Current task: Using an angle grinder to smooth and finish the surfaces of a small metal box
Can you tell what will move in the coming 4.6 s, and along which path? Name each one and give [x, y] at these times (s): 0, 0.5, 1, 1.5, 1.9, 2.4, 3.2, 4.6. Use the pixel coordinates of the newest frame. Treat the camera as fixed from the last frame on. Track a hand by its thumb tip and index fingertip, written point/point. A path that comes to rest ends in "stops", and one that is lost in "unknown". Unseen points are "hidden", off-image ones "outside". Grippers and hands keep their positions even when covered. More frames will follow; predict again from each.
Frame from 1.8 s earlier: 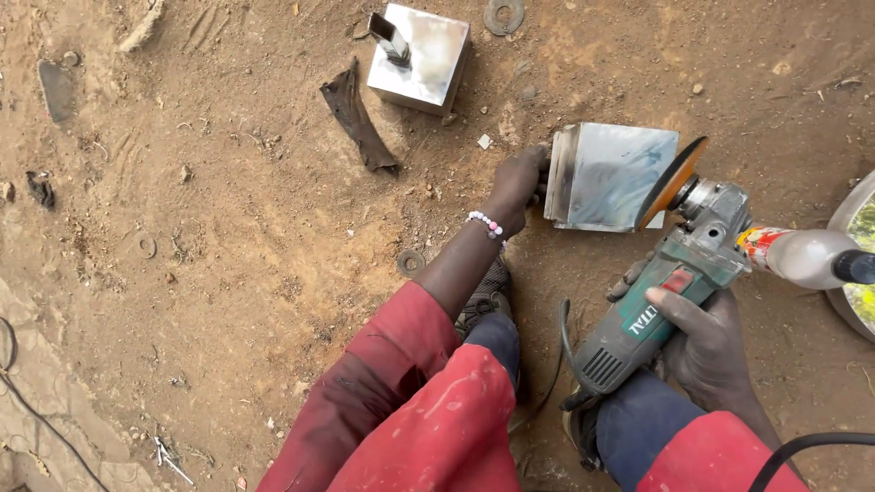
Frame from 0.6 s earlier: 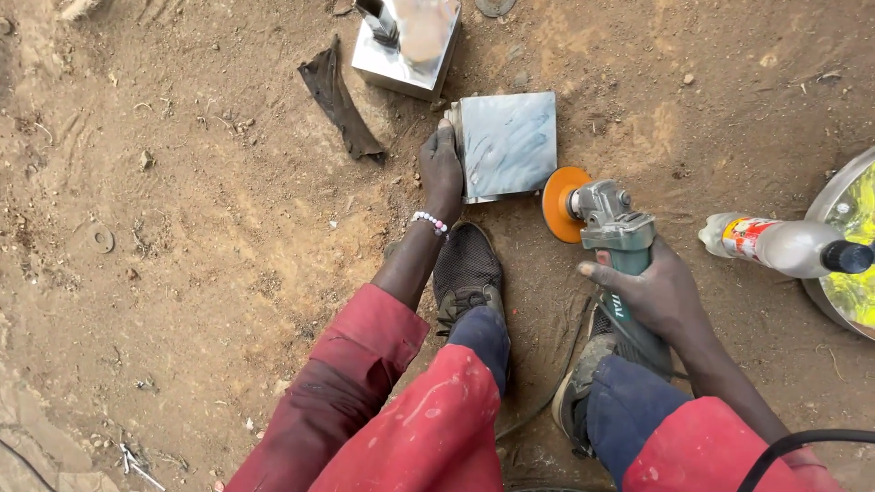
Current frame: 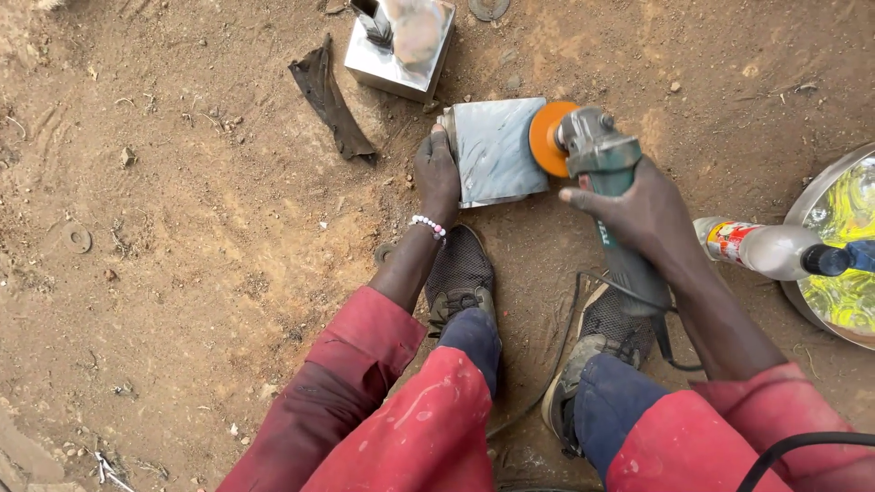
green angle grinder with orange disc: [606, 182] [605, 208] [604, 197] [602, 248] [600, 251] [601, 178] [602, 188] [602, 264]
right hand: [558, 189]/[616, 173] [557, 212]/[611, 195] [554, 205]/[605, 186] [549, 249]/[600, 224] [551, 252]/[598, 230] [548, 183]/[599, 160] [549, 195]/[599, 175] [547, 266]/[599, 243]

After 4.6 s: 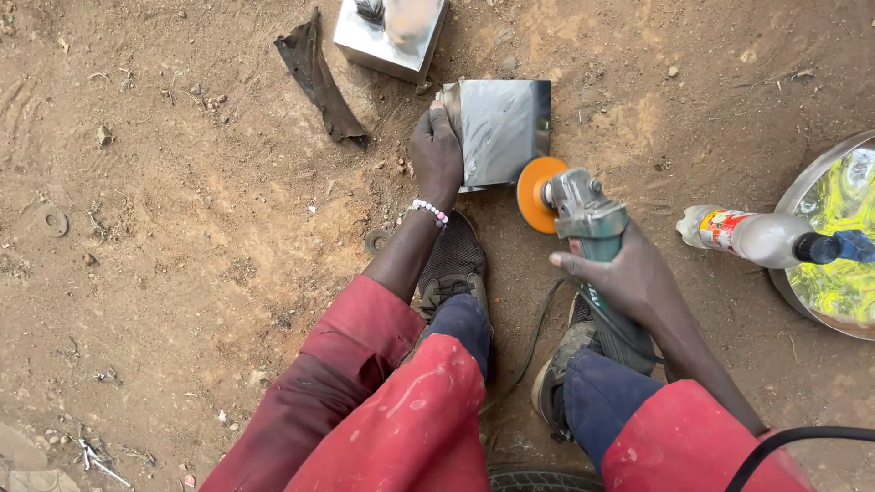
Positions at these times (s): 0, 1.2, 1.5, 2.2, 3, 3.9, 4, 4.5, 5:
green angle grinder with orange disc: [595, 250] [600, 245] [599, 173] [606, 239] [602, 251] [605, 257] [604, 241] [602, 188] [601, 223]
left hand: [436, 108]/[455, 117] [434, 126]/[457, 135] [440, 115]/[462, 129] [438, 107]/[461, 131] [437, 110]/[460, 131] [440, 107]/[463, 133] [441, 106]/[462, 131] stops
right hand: [540, 252]/[592, 229] [553, 246]/[599, 231] [552, 179]/[604, 163] [554, 245]/[600, 224] [550, 259]/[601, 237] [562, 264]/[597, 242] [550, 245]/[599, 222] [546, 198]/[600, 176] [551, 229]/[601, 208]

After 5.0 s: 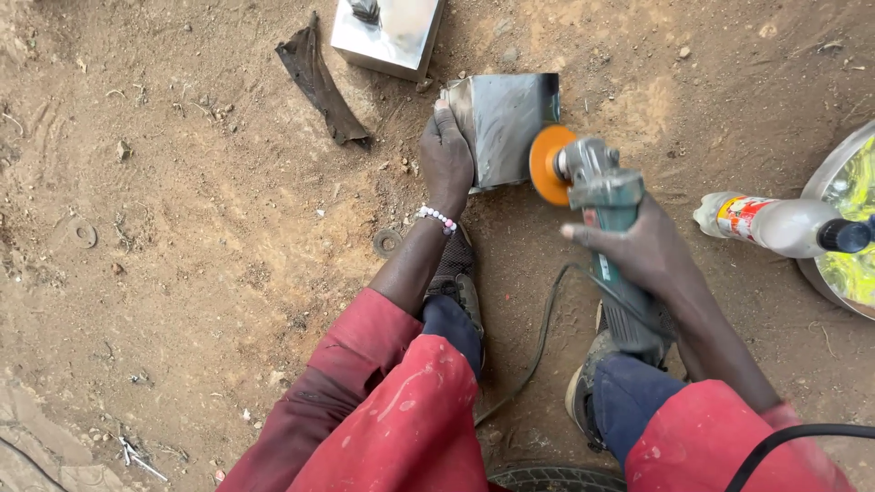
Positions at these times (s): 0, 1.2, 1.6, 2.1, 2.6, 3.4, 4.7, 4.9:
green angle grinder with orange disc: [610, 219] [600, 162] [597, 257] [597, 152] [608, 252] [602, 254] [584, 180] [583, 157]
right hand: [556, 227]/[610, 203] [545, 174]/[599, 156] [546, 260]/[602, 240] [546, 163]/[598, 142] [555, 258]/[610, 235] [546, 262]/[602, 234] [535, 196]/[568, 157] [533, 173]/[566, 141]

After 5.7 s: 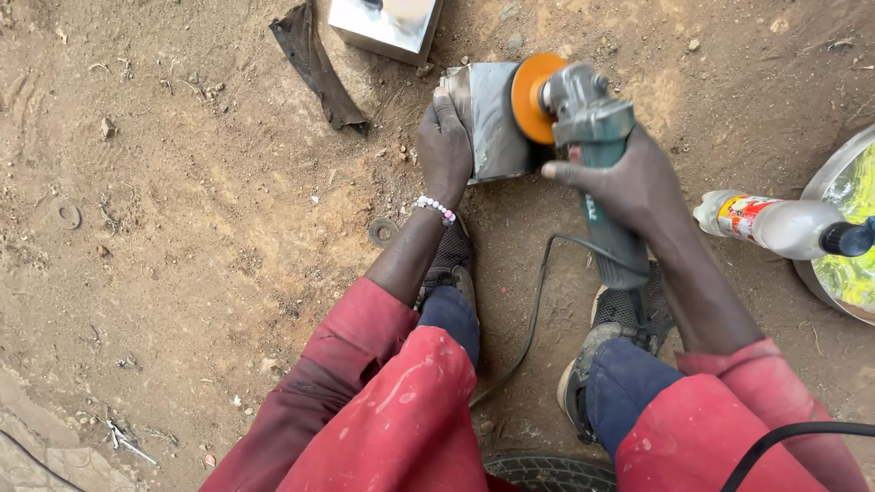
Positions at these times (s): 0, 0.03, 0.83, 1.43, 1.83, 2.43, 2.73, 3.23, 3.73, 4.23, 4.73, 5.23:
green angle grinder with orange disc: [597, 157] [600, 150] [622, 243] [621, 243] [622, 213] [619, 225] [601, 261] [602, 207] [597, 181] [605, 236] [603, 146] [603, 258]
small steel box with smeared face: [499, 120] [499, 120] [512, 117] [517, 111] stops
left hand: [440, 94]/[463, 124] [440, 95]/[463, 123] [443, 93]/[468, 120] [453, 93]/[481, 114] [459, 91]/[488, 111] [454, 91]/[483, 112] [454, 90]/[482, 109] [453, 92]/[481, 113] stops
right hand: [547, 170]/[579, 139] [549, 166]/[584, 135] [583, 256]/[608, 222] [583, 262]/[611, 228] [580, 220]/[605, 199] [575, 236]/[602, 207] [563, 274]/[595, 244] [555, 225]/[592, 188] [551, 195]/[579, 160] [562, 248]/[595, 217] [553, 163]/[582, 126] [561, 277]/[590, 242]

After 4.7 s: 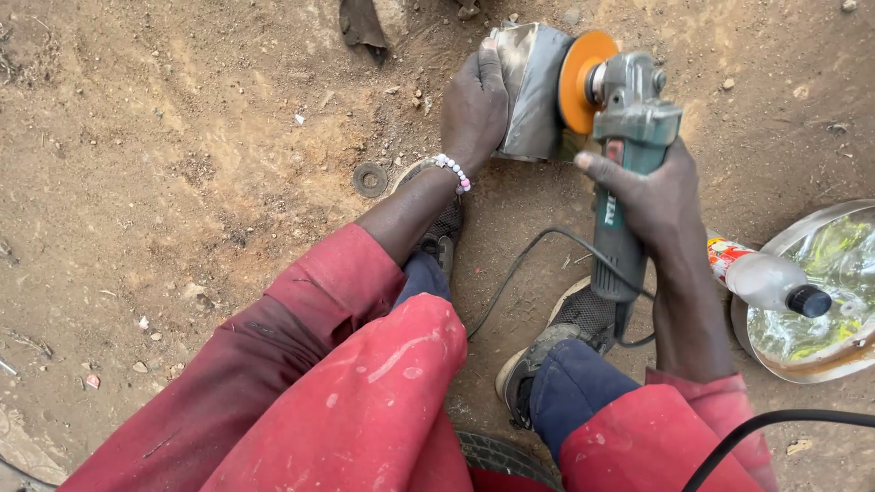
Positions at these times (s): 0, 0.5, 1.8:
green angle grinder with orange disc: [630, 159] [589, 266] [609, 203]
right hand: [582, 160]/[611, 132] [547, 275]/[578, 247] [561, 215]/[597, 182]

